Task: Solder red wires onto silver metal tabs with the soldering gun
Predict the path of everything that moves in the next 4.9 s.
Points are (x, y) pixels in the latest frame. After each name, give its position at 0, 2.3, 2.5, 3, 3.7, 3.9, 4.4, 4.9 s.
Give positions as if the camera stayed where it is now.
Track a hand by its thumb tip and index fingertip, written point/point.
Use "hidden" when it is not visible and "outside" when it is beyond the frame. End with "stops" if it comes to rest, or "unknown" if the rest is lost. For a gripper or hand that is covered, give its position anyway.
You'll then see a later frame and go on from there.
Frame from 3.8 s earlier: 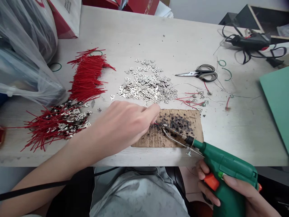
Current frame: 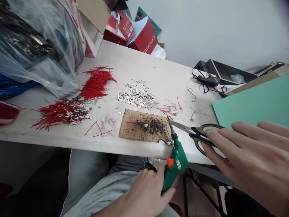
green soldering gun: (177, 161) (174, 165) (173, 165) (169, 166) (171, 170) (171, 171) (171, 172) (171, 170)
left hand: (171, 189)/(163, 175) (166, 194)/(161, 178) (165, 194)/(161, 177) (156, 192)/(157, 180) (155, 195)/(159, 180) (156, 198)/(159, 182) (156, 199)/(158, 184) (154, 197)/(157, 177)

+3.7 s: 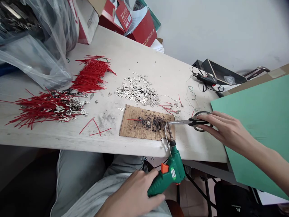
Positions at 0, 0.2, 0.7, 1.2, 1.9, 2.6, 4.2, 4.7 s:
black-handled scissors: (192, 122) (192, 122) (195, 122) (195, 123) (191, 121) (201, 128) hidden hidden
left hand: (158, 195)/(161, 179) (160, 198)/(161, 181) (160, 199)/(160, 183) (157, 197)/(159, 176) (157, 196)/(160, 181) (159, 198)/(160, 182) (162, 200)/(161, 194) (161, 200)/(162, 195)
right hand: (200, 126)/(195, 119) (200, 126)/(195, 119) (202, 127)/(199, 119) (206, 129)/(201, 120) (199, 125)/(194, 118) (213, 138)/(207, 127) unknown

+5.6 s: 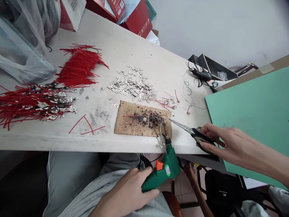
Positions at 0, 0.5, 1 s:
black-handled scissors: (194, 133) (187, 135) (186, 136)
right hand: (199, 142)/(203, 137) (192, 144)/(197, 142) (191, 144)/(196, 143)

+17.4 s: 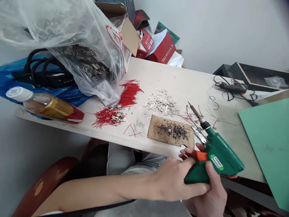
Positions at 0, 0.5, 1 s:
green soldering gun: (216, 158) (215, 156) (205, 168)
left hand: (213, 192)/(198, 166) (157, 125)/(157, 126) (157, 125)/(156, 127)
right hand: (208, 162)/(198, 149) (205, 157)/(200, 153) (195, 167)/(190, 165)

